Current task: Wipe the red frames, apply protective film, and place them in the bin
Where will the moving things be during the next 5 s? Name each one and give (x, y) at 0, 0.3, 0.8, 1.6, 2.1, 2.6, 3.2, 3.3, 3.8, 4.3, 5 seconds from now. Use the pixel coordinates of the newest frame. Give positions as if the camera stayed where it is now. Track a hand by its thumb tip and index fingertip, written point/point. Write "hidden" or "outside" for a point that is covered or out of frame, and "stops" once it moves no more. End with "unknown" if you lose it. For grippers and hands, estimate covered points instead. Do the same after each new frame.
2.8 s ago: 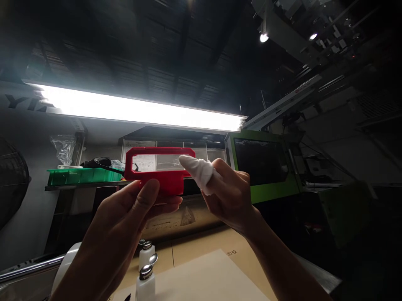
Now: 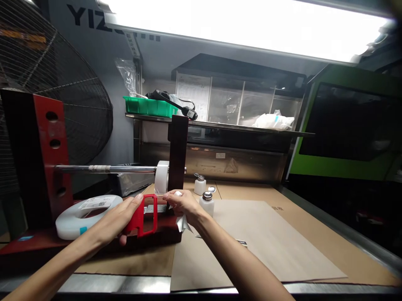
red plastic frame with clear window: (143, 215) (143, 215) (143, 214) (158, 214) (158, 214) (157, 213) (155, 215) (155, 215) (155, 217) (155, 217) (150, 233)
white wiping cloth: (182, 214) (180, 214) (180, 215) (188, 253) (188, 254) (205, 243) (245, 244) (246, 239) (193, 198) (209, 213) (230, 231)
slim metal utility knife: (240, 242) (240, 242) (240, 242) (240, 242) (240, 242) (240, 242) (219, 235) (220, 222) (182, 192) (174, 194) (219, 234)
left hand: (148, 198)/(149, 203) (147, 195)/(147, 202) (147, 195)/(147, 201) (170, 204)/(159, 208) (170, 206)/(161, 209) (169, 205)/(157, 211) (168, 205)/(157, 210) (166, 203)/(155, 211) (164, 203)/(151, 214) (163, 202)/(151, 215) (161, 208)/(152, 224)
right hand: (163, 196)/(167, 199) (164, 197)/(168, 199) (163, 195)/(167, 199) (165, 231)/(169, 235) (166, 233)/(171, 238) (174, 250)/(157, 226) (227, 243)/(225, 236) (224, 228)/(221, 226) (191, 191)/(185, 194) (190, 191)/(186, 195) (224, 233)/(222, 230)

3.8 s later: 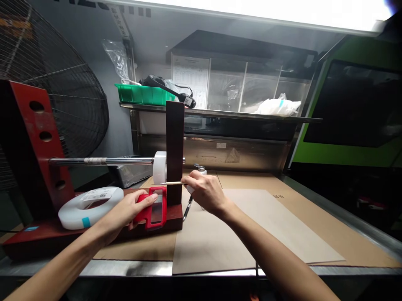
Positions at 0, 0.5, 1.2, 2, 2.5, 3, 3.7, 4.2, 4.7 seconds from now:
red plastic frame with clear window: (153, 208) (153, 208) (148, 223) (147, 215) (139, 202) (151, 205) (147, 201) (154, 201) (155, 203)
white wiping cloth: (191, 188) (209, 202) (230, 219) (168, 231) (181, 206) (187, 221) (181, 208) (183, 235) (187, 238)
slim metal utility knife: (178, 183) (171, 185) (218, 222) (233, 225) stops
left hand: (161, 194)/(150, 205) (161, 193)/(149, 206) (158, 199)/(150, 215) (143, 198)/(140, 196) (135, 191)/(132, 190) (145, 192)/(144, 195) (140, 189)/(139, 191) (147, 186)/(147, 191) (163, 192)/(149, 192)
right hand: (189, 181)/(183, 184) (188, 182)/(184, 186) (224, 221)/(221, 218) (164, 230)/(157, 231) (163, 183)/(167, 189) (166, 197)/(170, 202) (162, 186)/(168, 191) (162, 213)/(166, 214) (167, 220)/(167, 223)

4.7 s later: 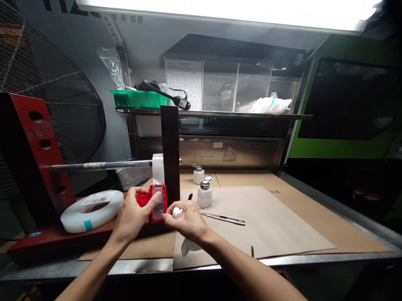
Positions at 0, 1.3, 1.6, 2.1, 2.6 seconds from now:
white wiping cloth: (185, 235) hidden hidden (226, 214) (194, 188)
slim metal utility knife: (223, 218) (223, 218) (223, 218) (218, 217) (184, 181)
left hand: (161, 193)/(148, 194) (146, 190)/(145, 195) (142, 190)/(142, 194) (157, 191)/(147, 198) (157, 189)/(145, 200)
right hand: (166, 218)/(166, 221) (168, 218)/(155, 190) (165, 216)/(152, 190) (225, 220)/(225, 218) (191, 183)/(185, 182)

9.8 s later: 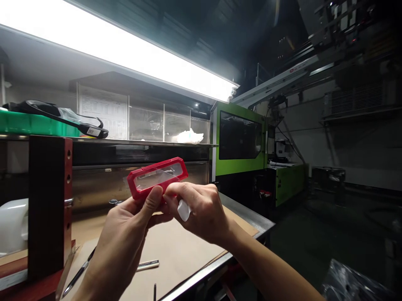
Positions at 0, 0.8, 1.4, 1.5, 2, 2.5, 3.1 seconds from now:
red plastic frame with clear window: (158, 181) (129, 160) (131, 164) (130, 162) (139, 111) (115, 89) (93, 98)
white wiping cloth: (184, 210) (192, 178) (186, 176) (184, 176) (160, 172) (148, 164) (156, 159)
left hand: (164, 187)/(170, 190) (137, 168)/(142, 171) (137, 172)/(143, 177) (136, 168)/(142, 172) (147, 118)/(153, 124) (113, 89)/(134, 113) (91, 98)/(116, 120)
right hand: (169, 196)/(164, 199) (169, 142)/(166, 150) (155, 139)/(166, 153) (156, 141)/(165, 153) (149, 126)/(166, 147) (137, 110)/(156, 132) (153, 142)/(112, 108)

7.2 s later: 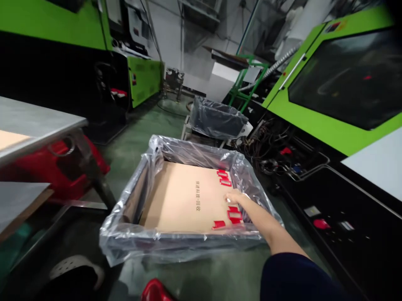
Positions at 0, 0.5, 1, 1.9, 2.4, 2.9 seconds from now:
red plastic frame with clear window: (233, 207) (228, 193) hidden hidden hidden hidden
white wiping cloth: (229, 200) (235, 188) (88, 222) hidden hidden hidden
right hand: (224, 201)/(225, 198) (215, 189)/(216, 189) (1, 189)/(60, 190) unknown

